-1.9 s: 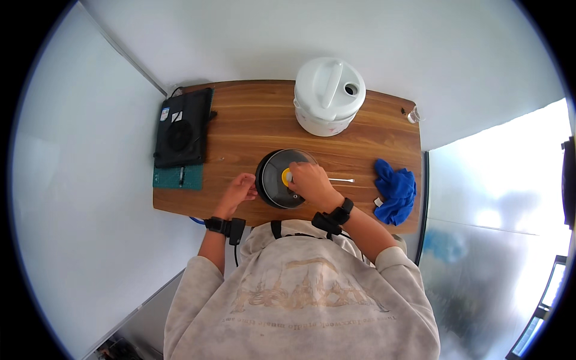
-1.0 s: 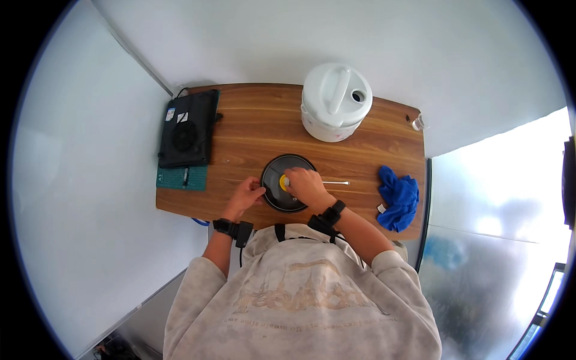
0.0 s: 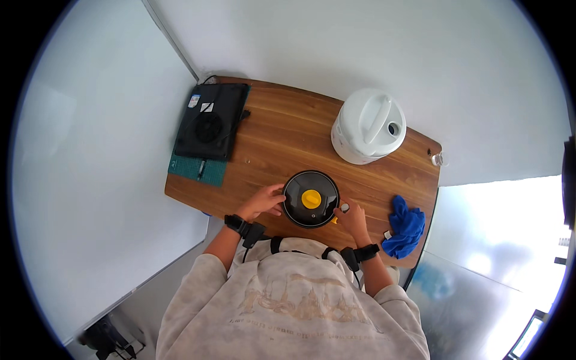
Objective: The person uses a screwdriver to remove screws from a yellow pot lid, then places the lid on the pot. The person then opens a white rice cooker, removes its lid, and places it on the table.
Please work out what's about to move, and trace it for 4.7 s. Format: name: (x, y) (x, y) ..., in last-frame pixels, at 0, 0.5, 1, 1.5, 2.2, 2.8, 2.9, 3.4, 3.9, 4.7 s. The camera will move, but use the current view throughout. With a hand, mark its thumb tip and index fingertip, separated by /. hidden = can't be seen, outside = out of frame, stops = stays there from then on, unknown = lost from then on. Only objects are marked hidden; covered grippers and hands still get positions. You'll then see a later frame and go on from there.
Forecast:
glass pot lid with yellow knob: (311, 199) (287, 163) (273, 139) (271, 135) stops
yellow pot with handle: (311, 201) (287, 163) (274, 142) stops
screwdriver: (346, 208) (325, 172) (309, 147) (340, 171) (375, 157) (388, 185) (388, 197) (387, 224) (386, 225) hidden
white rice cooker outer lid: (374, 121) (374, 121) (374, 121) (374, 121) (373, 123) (373, 128) (378, 138) (367, 190) (367, 192) (348, 204)
left hand: (285, 197)/(286, 186) (262, 161)/(262, 152) (250, 140)/(252, 132) (241, 142)/(240, 135) (234, 160)/(237, 157) (258, 155)/(261, 154) (278, 151)/(282, 151) (334, 121)/(322, 113) (337, 126)/(328, 113) (329, 188)/(331, 195)
right hand: (334, 209)/(338, 197) (314, 172)/(317, 163) (298, 148)/(301, 142) (328, 165)/(332, 157) (380, 123)/(374, 123) (380, 151)/(376, 147) (377, 167)/(374, 162) (370, 221)/(369, 215) (370, 222)/(370, 215) (356, 220)/(364, 201)

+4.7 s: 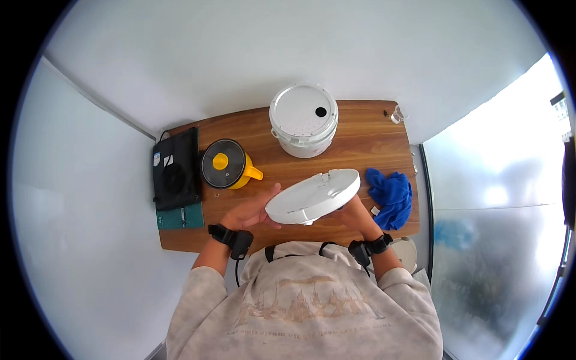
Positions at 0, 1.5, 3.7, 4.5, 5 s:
screwdriver: hidden (331, 199) (355, 136) (353, 134) (351, 133)
white rice cooker outer lid: (312, 197) (241, 226) (231, 224) stops
left hand: (281, 190)/(292, 195) (232, 253)/(229, 239) (210, 254)/(214, 253) stops
right hand: (320, 209)/(320, 189) (318, 205)/(316, 201) (332, 112)/(342, 115) (331, 117)/(339, 115) (332, 113)/(343, 112)

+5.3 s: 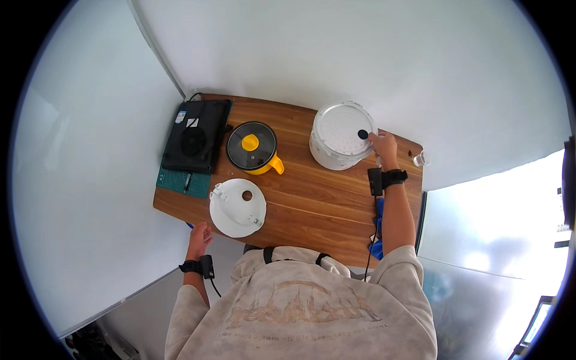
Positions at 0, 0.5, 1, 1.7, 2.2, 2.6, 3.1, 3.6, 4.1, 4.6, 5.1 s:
screwdriver: (378, 161) (380, 163) (371, 187) (360, 232) (352, 234) (348, 235) hidden hidden hidden (349, 230) (346, 228)
dimpled rice cooker inner lid: (347, 129) (347, 128) (323, 157) (313, 205) (309, 215) (307, 215) (305, 217) (309, 216) (310, 214) stops
left hand: (204, 223)/(206, 223) (204, 219)/(206, 219) (217, 198)/(223, 196) (282, 206)/(280, 193) (285, 211)/(284, 197) (287, 216)/(288, 202) (288, 217)/(289, 204) (287, 218)/(277, 204) (290, 214)/(287, 207) (296, 218)/(298, 216) (309, 231)/(314, 229)
right hand: (370, 135)/(376, 140) (370, 133)/(371, 134) (357, 161)/(359, 153) (348, 206)/(344, 204) (337, 213)/(334, 214) (333, 215)/(333, 215) (329, 218)/(331, 220) (337, 221)/(338, 224) (333, 219)/(336, 220) (337, 223)/(344, 218) (341, 228)/(349, 225)

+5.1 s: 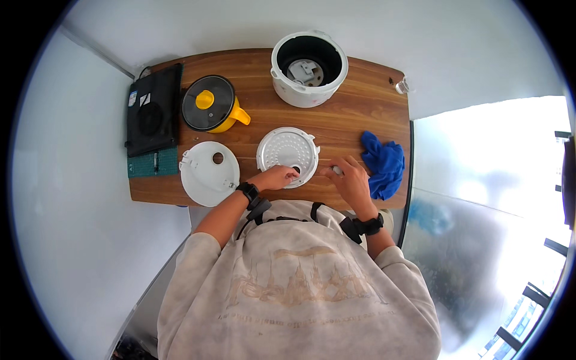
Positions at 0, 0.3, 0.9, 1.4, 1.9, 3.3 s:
screwdriver: (329, 172) (325, 177) (317, 179) (314, 181) stops
left hand: (291, 180)/(297, 177) (290, 183)/(300, 179) (288, 183)/(301, 180) (288, 183)/(302, 181) (287, 183)/(302, 181) (281, 181)/(282, 177)
right hand: (323, 172)/(332, 167) (327, 174)/(333, 170) (318, 181)/(321, 174) (317, 186)/(316, 176) (317, 188)/(316, 178) (309, 184)/(320, 176)

